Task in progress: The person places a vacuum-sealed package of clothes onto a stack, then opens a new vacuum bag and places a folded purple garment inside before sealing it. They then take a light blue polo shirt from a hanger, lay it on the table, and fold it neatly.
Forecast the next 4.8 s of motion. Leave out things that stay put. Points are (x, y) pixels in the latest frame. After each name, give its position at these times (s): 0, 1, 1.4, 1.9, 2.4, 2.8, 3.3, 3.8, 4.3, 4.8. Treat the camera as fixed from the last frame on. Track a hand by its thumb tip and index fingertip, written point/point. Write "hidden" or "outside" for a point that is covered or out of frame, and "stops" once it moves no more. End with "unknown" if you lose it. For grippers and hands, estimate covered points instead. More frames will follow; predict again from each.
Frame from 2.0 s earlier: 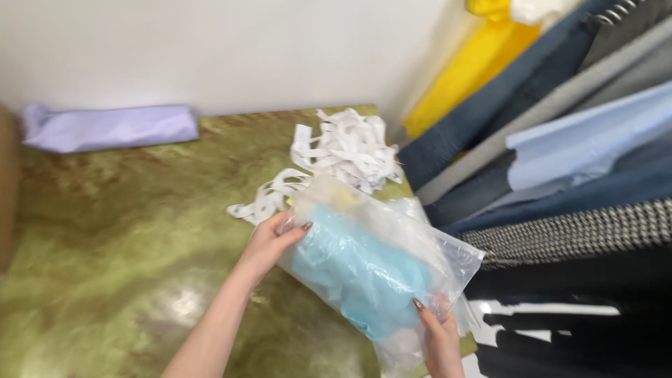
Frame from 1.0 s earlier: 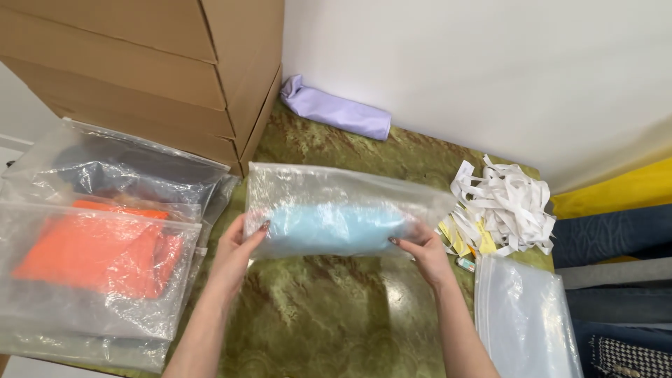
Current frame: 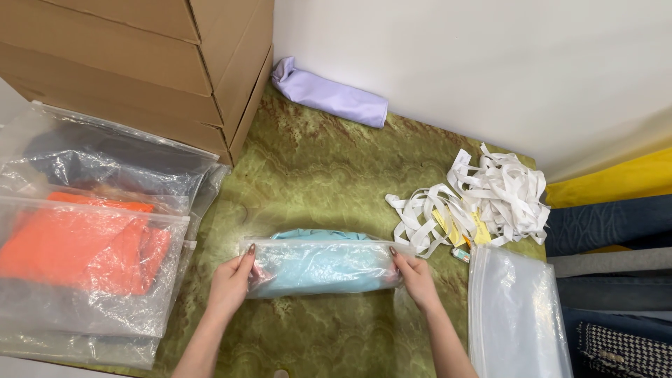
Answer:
light blue garment in clear bag: (320, 265) (317, 270) (318, 271) (318, 271) (326, 278) (322, 275) (327, 269) (333, 276) (276, 260) (186, 200)
left hand: (253, 257)/(257, 279) (303, 308)/(297, 261) (293, 304)/(298, 261) (268, 309)/(273, 264) (252, 270)/(254, 268) (255, 264)/(248, 256) (261, 272)/(255, 278) (250, 307)/(245, 321) (96, 318)/(103, 319) outside
right hand: (395, 256)/(392, 275) (368, 254)/(378, 240) (328, 306)/(341, 256) (358, 302)/(355, 255) (375, 272)/(370, 270) (380, 264)/(380, 257) (375, 280)/(382, 294) (383, 311)/(388, 327) (306, 307)/(306, 304) (142, 197)/(145, 208)

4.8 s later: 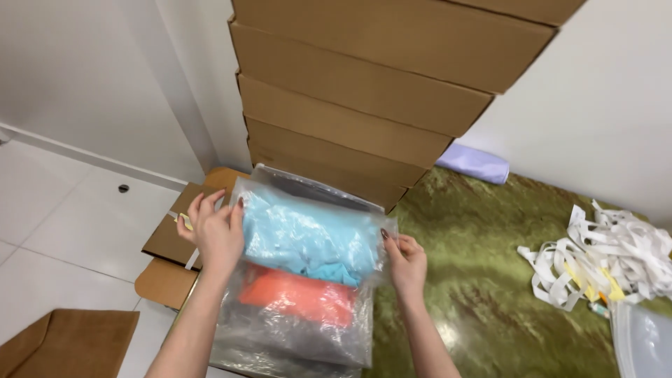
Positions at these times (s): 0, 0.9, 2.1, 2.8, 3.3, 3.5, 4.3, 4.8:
light blue garment in clear bag: (311, 237) (306, 237) (301, 226) stops
left hand: (242, 206)/(240, 217) (278, 228)/(271, 201) (436, 307)/(433, 291) outside/(527, 351) (564, 342)/(549, 311) (571, 339)/(557, 310) (573, 335)/(554, 308) outside/(671, 362)
right hand: (385, 239)/(383, 248) (312, 243)/(332, 216) (485, 343)/(493, 325) outside (653, 363)/(657, 359) (644, 351)/(652, 351) outside outside

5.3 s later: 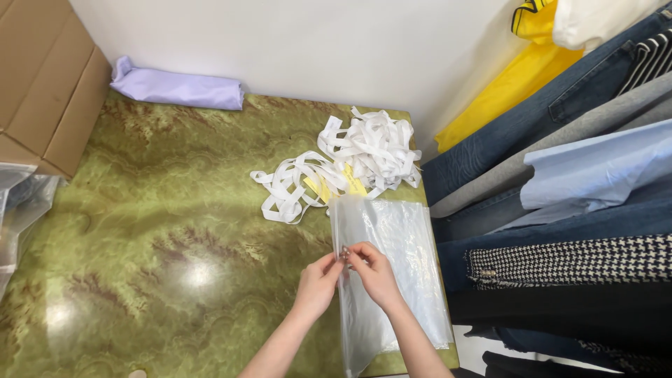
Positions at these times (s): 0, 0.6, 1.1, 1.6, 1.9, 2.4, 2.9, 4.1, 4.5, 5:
clear plastic zip bag: (386, 279) (381, 284) (379, 283) (403, 268) (502, 236) (343, 252) (320, 265) (314, 265) (319, 268) (321, 260)
left hand: (344, 259)/(351, 260) (331, 270)/(347, 262) (327, 269)/(335, 257) (332, 258)/(307, 232) (384, 263)/(371, 240) (247, 228)/(283, 233) (239, 257)/(252, 253) (237, 248)/(247, 254) (240, 255)/(248, 269) (235, 257)/(242, 266)
right hand: (348, 253)/(344, 258) (339, 275)/(341, 265) (348, 272)/(351, 279) (475, 228)/(471, 230) (567, 181)/(570, 219) (267, 213)/(267, 223) (248, 228)/(253, 241) (247, 234)/(248, 248) (246, 242)/(248, 252) (258, 249)/(257, 255)

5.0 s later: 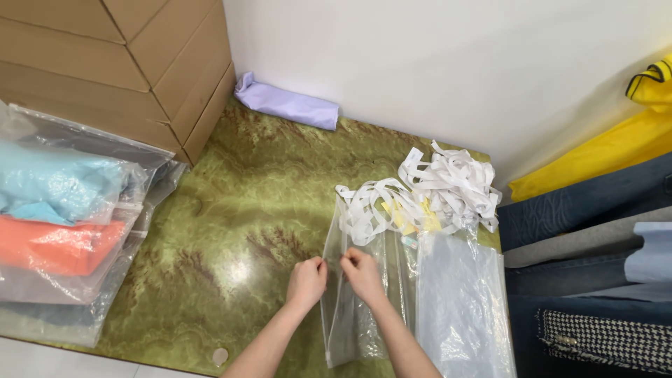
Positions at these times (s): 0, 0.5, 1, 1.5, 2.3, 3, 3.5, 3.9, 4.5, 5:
clear plastic zip bag: (399, 286) (349, 249) (346, 208) (353, 198) (341, 226) (345, 239) (353, 243) (357, 243) (337, 241) (330, 242)
folded purple garment: (287, 104) (287, 104) (287, 104) (284, 102) (256, 205) (256, 249) (246, 247) (254, 240) (262, 247) (316, 253)
left hand: (325, 265)/(328, 275) (289, 232)/(285, 243) (290, 125)/(283, 108) (285, 99)/(288, 92) (272, 211)/(257, 194) (271, 232)/(252, 217) (257, 239)/(249, 230) (260, 233)/(246, 222) (288, 231)/(280, 220) (340, 231)/(329, 228)
right hand: (344, 261)/(342, 267) (360, 215)/(358, 232) (319, 207)/(313, 216) (310, 208)/(312, 217) (312, 213)/(314, 224) (296, 242)/(298, 250) (308, 246)/(313, 254) (309, 246)/(313, 256) (295, 247)/(301, 255) (276, 256)/(281, 262)

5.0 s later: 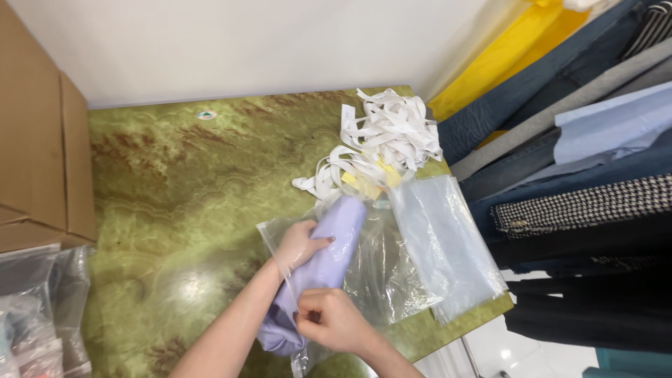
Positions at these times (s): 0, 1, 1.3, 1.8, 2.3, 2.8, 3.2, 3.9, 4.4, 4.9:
clear plastic zip bag: (352, 273) (340, 266) (347, 258) (350, 254) (353, 251) (340, 261) (337, 266) (339, 274) (352, 283) (351, 285)
folded purple garment: (317, 271) (353, 259) (378, 248) (411, 223) (408, 218) stops
left hand: (333, 240)/(319, 240) (347, 278)/(327, 280) (376, 264)/(372, 267) (421, 242)/(417, 239) (355, 253)/(355, 260) (233, 260)/(231, 261) (249, 243)/(255, 248) (292, 359)/(295, 363) (315, 377)/outside (308, 365)/(310, 377)
right hand: (303, 320)/(315, 325) (306, 350)/(318, 356) (316, 348)/(330, 350) unknown

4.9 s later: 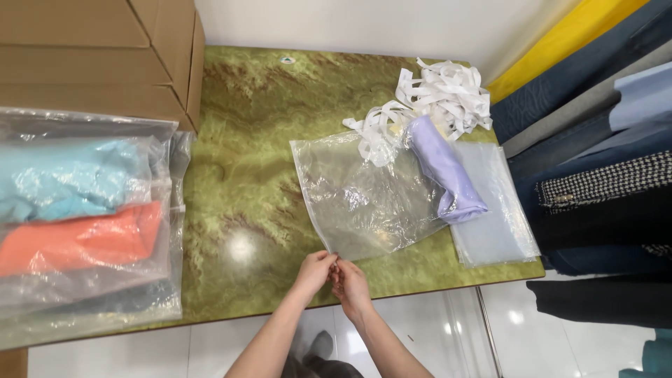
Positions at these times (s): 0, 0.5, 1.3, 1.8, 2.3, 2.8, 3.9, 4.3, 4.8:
clear plastic zip bag: (383, 189) (373, 180) (369, 187) (360, 190) (345, 201) (347, 196) (459, 141) (448, 164) (447, 172)
folded purple garment: (446, 170) (446, 170) (436, 173) (431, 174) (425, 179) (418, 174) (433, 172) (425, 192) (421, 194)
left hand: (336, 249)/(336, 259) (321, 218)/(323, 228) (285, 147)/(285, 159) (303, 208)/(304, 223) (290, 213)/(287, 231) (288, 209)/(285, 224) (526, 116)/(524, 136) (448, 113)/(440, 96) (428, 123)/(417, 121)
right hand: (336, 261)/(340, 273) (335, 257)/(340, 271) (333, 256)/(339, 278) (322, 268)/(320, 286) (368, 185)/(386, 169) (360, 178)/(375, 161) (495, 189)/(482, 191) (488, 199)/(480, 206) (482, 199)/(473, 221)

